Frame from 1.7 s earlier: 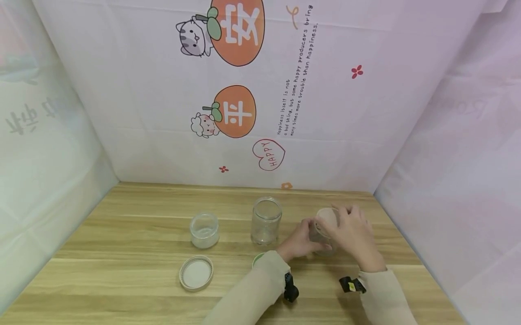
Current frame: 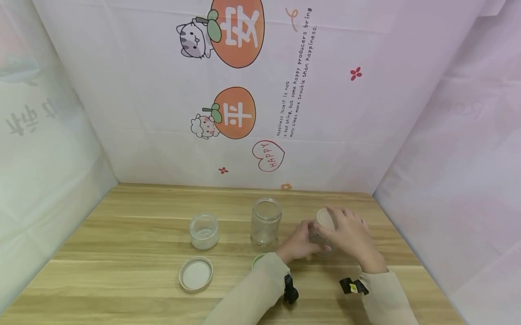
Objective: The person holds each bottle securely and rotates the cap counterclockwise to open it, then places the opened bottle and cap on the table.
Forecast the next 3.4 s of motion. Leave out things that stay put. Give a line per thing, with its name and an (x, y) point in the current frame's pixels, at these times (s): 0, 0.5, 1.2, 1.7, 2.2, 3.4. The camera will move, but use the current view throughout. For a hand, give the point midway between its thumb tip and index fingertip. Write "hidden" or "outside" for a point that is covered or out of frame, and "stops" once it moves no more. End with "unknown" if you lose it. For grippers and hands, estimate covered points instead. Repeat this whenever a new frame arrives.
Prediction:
beige jar lid: (328, 219) (331, 214) (344, 234) (349, 244) (346, 263) (337, 277)
right hand: (327, 215) (333, 208) (342, 227) (348, 239) (347, 259) (346, 278)

